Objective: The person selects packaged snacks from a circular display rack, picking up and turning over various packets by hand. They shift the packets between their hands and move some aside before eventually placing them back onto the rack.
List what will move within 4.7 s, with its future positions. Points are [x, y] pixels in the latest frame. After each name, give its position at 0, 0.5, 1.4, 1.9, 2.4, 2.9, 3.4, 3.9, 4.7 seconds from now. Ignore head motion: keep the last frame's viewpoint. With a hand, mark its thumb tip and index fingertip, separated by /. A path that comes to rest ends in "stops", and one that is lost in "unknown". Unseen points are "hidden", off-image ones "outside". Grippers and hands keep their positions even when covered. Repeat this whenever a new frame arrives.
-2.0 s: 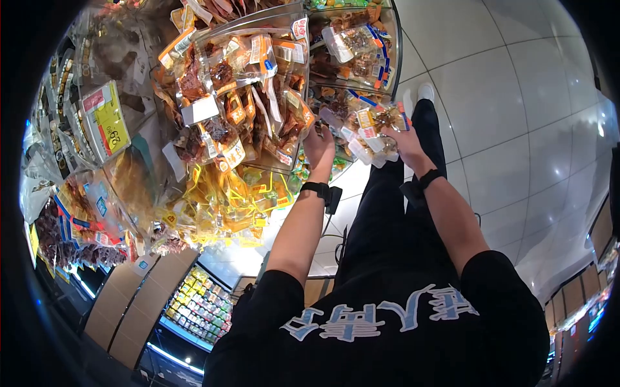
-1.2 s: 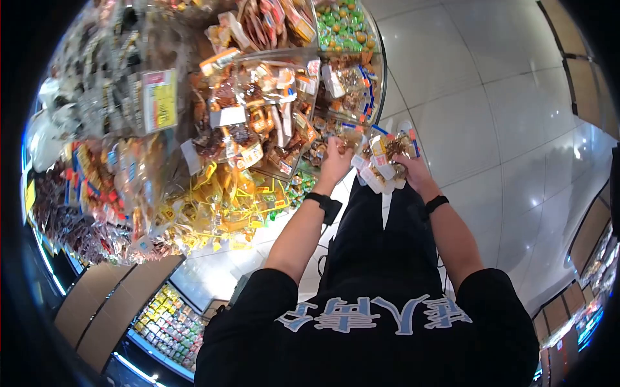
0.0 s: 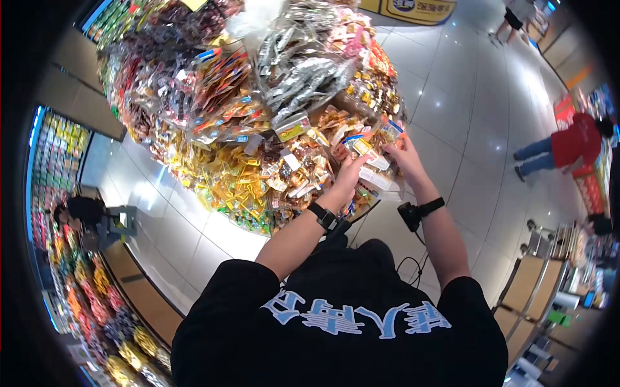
bunch of clear snack packets with white labels and blue-orange edges: [375, 155] [354, 130] [334, 129] stops
left hand: [368, 156]/[372, 152] [329, 121]/[342, 118] [340, 143]/[344, 140] [358, 167]/[357, 166] [359, 202]/[359, 201] [333, 217]/[325, 209] [325, 221]/[324, 221] [330, 209]/[331, 212] [334, 214]/[321, 203]
right hand: [384, 145]/[391, 135] [344, 100]/[338, 110] [347, 117]/[341, 107] [398, 155]/[396, 147] [385, 198]/[386, 198] [357, 205]/[358, 190] [350, 206]/[356, 192] [335, 211]/[349, 192] [341, 201]/[349, 188]

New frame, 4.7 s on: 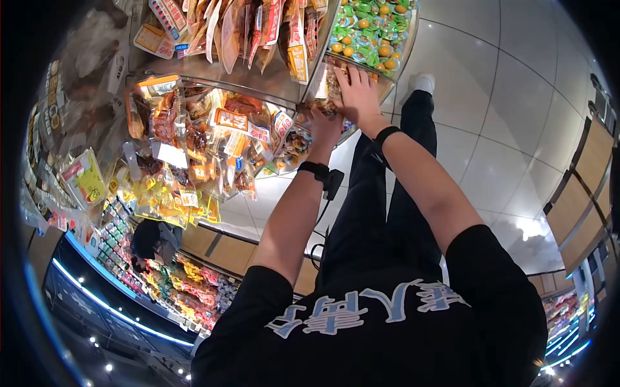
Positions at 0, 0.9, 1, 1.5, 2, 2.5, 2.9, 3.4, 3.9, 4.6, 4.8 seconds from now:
stack of orange-edged brown snack packets: [335, 85] [386, 91] [393, 97] [413, 101] [419, 103] [474, 110] hidden outside outside outside outside
bunch of brown snack packets with yellow-white labels: hidden [330, 87] [330, 87] [321, 95] [316, 100] [387, 121] outside [145, 41] [161, 32] [176, 27] [176, 27]
left hand: [339, 114]/[312, 106] [348, 87]/[308, 105] [350, 86]/[308, 106] [330, 105]/[311, 107] [329, 113]/[323, 102] [397, 142]/[398, 118] [445, 38]/outside [220, 6]/[144, 34] [235, 14]/[147, 19] outside/[162, 3] outside/[163, 2]
right hand: [337, 96]/[340, 69] [387, 109]/[386, 82] [392, 109]/[392, 85] [407, 111]/[411, 92] [412, 116]/[416, 100] [474, 115]/[467, 101] unknown

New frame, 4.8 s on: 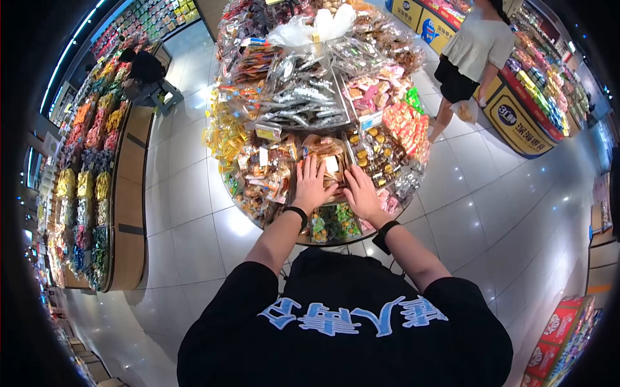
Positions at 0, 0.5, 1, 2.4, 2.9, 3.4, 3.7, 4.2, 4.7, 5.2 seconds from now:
left hand: [335, 184]/[323, 160] [314, 197]/[308, 175] [243, 203]/[243, 184] [193, 173]/[199, 167] [184, 192]/[189, 189] [183, 186]/[188, 183] [193, 173]/[196, 171] [200, 159]/[203, 158] [209, 163]/[211, 163] [210, 174]/[214, 172]
right hand: [347, 190]/[349, 172] [327, 196]/[329, 176] [310, 186]/[314, 169] [200, 278]/[207, 283] [185, 299]/[184, 300] [185, 292]/[184, 294] [196, 271]/[200, 273] [204, 259]/[206, 260] [239, 266]/[241, 267] [277, 268]/[279, 270]

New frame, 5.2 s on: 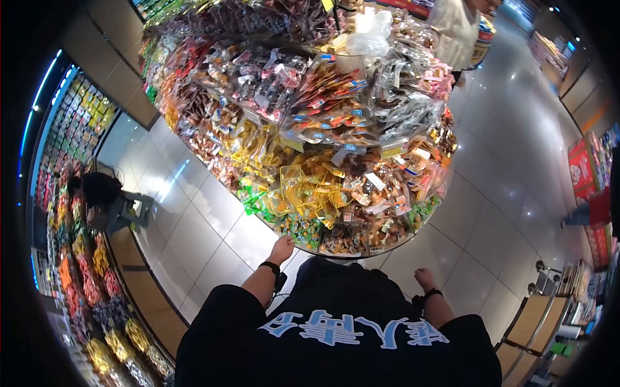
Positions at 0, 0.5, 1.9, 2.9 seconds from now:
left hand: [292, 243]/[291, 239] [269, 200]/[260, 187] [263, 156]/[260, 137] [267, 158]/[268, 142]
right hand: [416, 272]/[415, 272] [415, 259]/[414, 259] [325, 94]/[316, 69] [331, 83]/[336, 68]

